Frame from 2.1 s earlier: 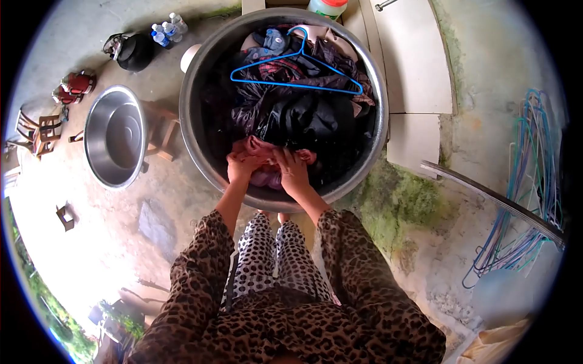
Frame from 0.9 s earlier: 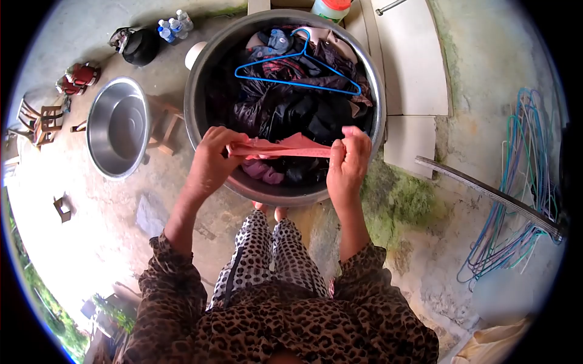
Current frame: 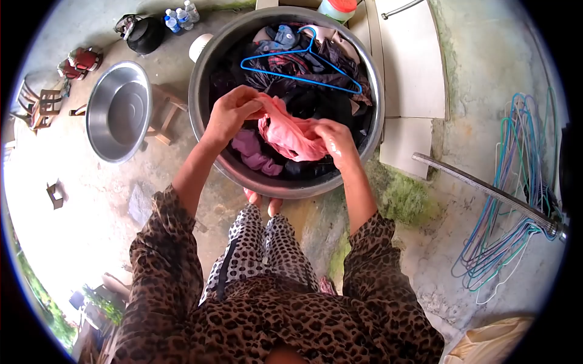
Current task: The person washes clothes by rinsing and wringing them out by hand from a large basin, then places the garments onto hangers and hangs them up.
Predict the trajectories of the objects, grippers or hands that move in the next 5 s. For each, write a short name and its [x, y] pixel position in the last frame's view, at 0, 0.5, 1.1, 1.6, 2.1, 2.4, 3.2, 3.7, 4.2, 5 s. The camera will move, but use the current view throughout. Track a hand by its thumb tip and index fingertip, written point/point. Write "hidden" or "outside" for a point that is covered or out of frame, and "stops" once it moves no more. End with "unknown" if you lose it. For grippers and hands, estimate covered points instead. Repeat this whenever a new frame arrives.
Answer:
pink underwear: [290, 133] [276, 152] [274, 155] [280, 160] [268, 152] [275, 143] [269, 139] [281, 131] [277, 139] [285, 151]
left hand: [259, 99]/[261, 98] [226, 137]/[223, 133] [229, 134]/[244, 130] [266, 131]/[288, 140] [234, 107]/[244, 110] [238, 119]/[239, 125] [249, 156]/[256, 144] [208, 137]/[218, 129] [210, 135]/[220, 129] [275, 141]/[281, 127]
right hand: [314, 127]/[310, 128] [333, 150]/[339, 145] [325, 150]/[327, 150] [282, 133]/[265, 139] [290, 155]/[286, 164] [301, 169]/[306, 161] [286, 150]/[285, 140] [332, 143]/[335, 145] [328, 151]/[327, 145] [280, 150]/[284, 141]

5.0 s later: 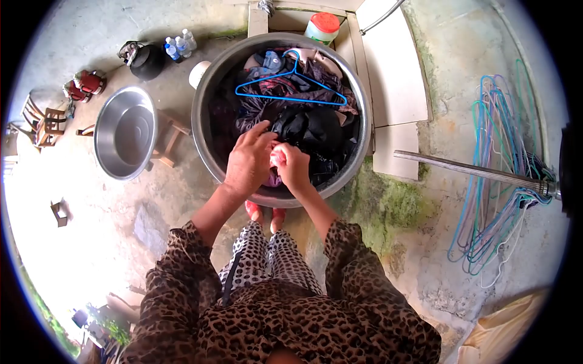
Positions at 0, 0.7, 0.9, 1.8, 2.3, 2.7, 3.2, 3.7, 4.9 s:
pink underwear: [276, 157] [264, 171] [269, 158] [280, 147] [282, 153] [268, 139] [276, 152] [275, 156] [346, 314]
left hand: [266, 147]/[270, 135] [268, 149]/[278, 156] [259, 139]/[284, 145] [292, 164]/[284, 164] [275, 155]/[293, 166] [263, 134]/[277, 143] [275, 154]/[290, 153] [299, 168]/[292, 177] [319, 311]/[356, 311]
right hand: [274, 159]/[276, 150] [265, 170]/[271, 159] [279, 137]/[285, 131] [263, 124]/[273, 135] [276, 120]/[269, 117] [285, 118]/[269, 126] [312, 126]/[279, 108] [259, 137]/[247, 135] [414, 230]/[454, 228]

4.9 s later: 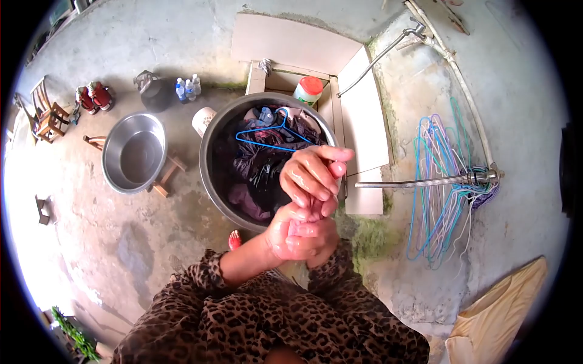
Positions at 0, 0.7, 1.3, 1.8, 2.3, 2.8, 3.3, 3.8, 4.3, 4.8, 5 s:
pink underwear: [315, 206] [271, 183] [278, 174] [314, 201] [286, 195] [274, 192] [283, 193] [297, 236] [284, 201] [272, 192] [271, 190]
left hand: [303, 205]/[321, 212] [281, 198]/[277, 200] [271, 161]/[288, 175] [311, 188]/[329, 195] [305, 210]/[294, 217] [282, 196]/[271, 194] [272, 189]/[300, 197] [306, 243]/[305, 253] [298, 208]/[290, 217] [280, 192]/[278, 202] [280, 191]/[274, 200]
right hand: [339, 170]/[336, 145] [268, 165]/[269, 166] [310, 150]/[284, 139] [351, 160]/[329, 151] [273, 162]/[268, 168] [277, 165]/[276, 171] [332, 166]/[286, 133] [331, 185]/[317, 183] [274, 166]/[273, 171] [273, 163]/[272, 166] [277, 164]/[276, 166]

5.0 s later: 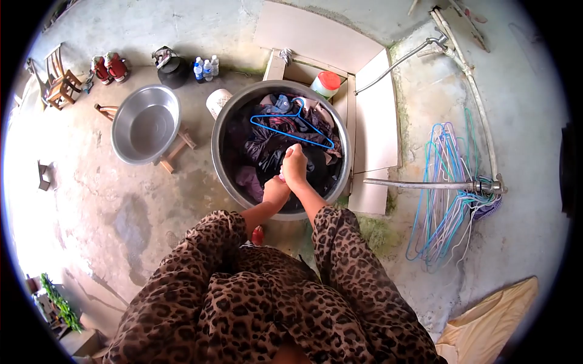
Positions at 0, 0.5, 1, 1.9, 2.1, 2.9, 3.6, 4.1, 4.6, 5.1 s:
pink underwear: [282, 174] [289, 161] [220, 99] [222, 176] [235, 160] [280, 161] [291, 166] [350, 251] [357, 250] [366, 261]
left hand: [291, 176]/[283, 184] [284, 184]/[271, 162] [217, 126]/[226, 133] [208, 161]/[210, 169] [222, 150]/[227, 160] [233, 140]/[238, 151] [293, 146]/[305, 142] [347, 240]/[342, 217] [374, 244]/[380, 236] [379, 235]/[379, 222]
right hand: [291, 149]/[290, 152] [295, 146]/[285, 158] [302, 185]/[300, 184] [271, 181]/[273, 158] [246, 190]/[251, 150] [362, 146]/[336, 128] [274, 201]/[285, 180] [383, 234]/[372, 218] [380, 262]/[372, 253] [374, 263]/[377, 261]

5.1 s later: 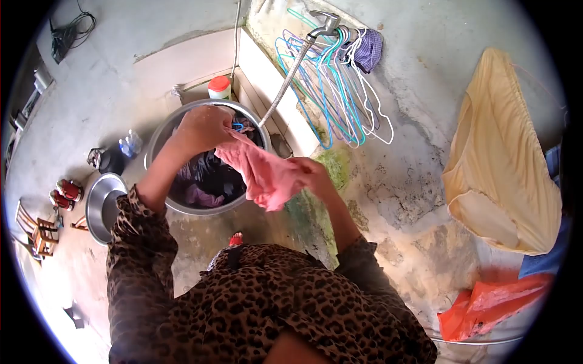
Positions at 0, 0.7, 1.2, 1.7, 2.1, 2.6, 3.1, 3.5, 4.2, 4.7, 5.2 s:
pink underwear: [262, 171] [269, 152] [252, 137] [233, 134] [218, 158] [197, 108] [221, 154] [244, 204] [215, 194] [205, 200] [217, 185]
white wire hanger: [369, 98] [369, 98] [369, 98] [369, 98] [369, 98] [369, 98] [369, 98] [369, 98] [369, 98] [371, 85] [389, 161]
left hand: [230, 137]/[223, 129] [228, 108]/[231, 110] [202, 104]/[198, 109] [180, 102]/[188, 101] [160, 127]/[159, 134] [154, 171]/[156, 170] [178, 161]/[180, 157] [186, 171]/[191, 171] [203, 178]/[207, 173] [199, 186]/[202, 183] [208, 170]/[215, 164]
right hand: [291, 173]/[294, 170] [330, 151]/[329, 140] [319, 134]/[317, 137] [291, 115]/[286, 108] [271, 138]/[269, 129] [250, 163]/[251, 160] [278, 145]/[281, 139] [297, 190]/[300, 191] [376, 93]/[386, 94] [388, 83]/[388, 86] [401, 188]/[397, 190]

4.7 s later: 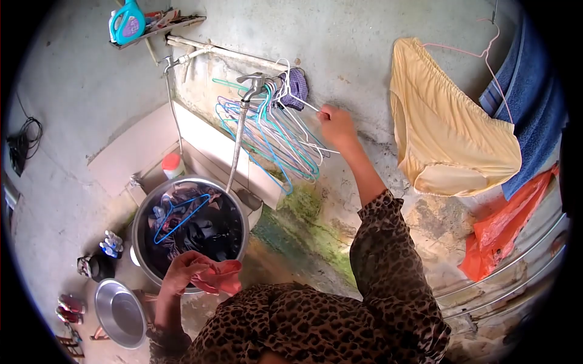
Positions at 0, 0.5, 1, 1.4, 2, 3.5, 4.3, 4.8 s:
pink underwear: [217, 276] [221, 260] [214, 230] [223, 226] [210, 227] [264, 226] [403, 186] [447, 131]
white wire hanger: [308, 120] [349, 176] [355, 208] [317, 174] [260, 212] [269, 196] [455, 115] [484, 50]
left hand: [206, 266]/[208, 263] [208, 251]/[212, 243] [201, 221]/[205, 208] [213, 210]/[218, 197] [183, 198]/[191, 185] [209, 195]/[207, 191] [250, 203]/[253, 189] [257, 233]/[260, 224]
right hand: [322, 116]/[323, 118] [367, 194]/[365, 197] [372, 225]/[369, 217] [339, 220]/[332, 207] [296, 230]/[280, 224] [269, 196]/[264, 195] [468, 98]/[470, 102] [491, 31]/[498, 47]

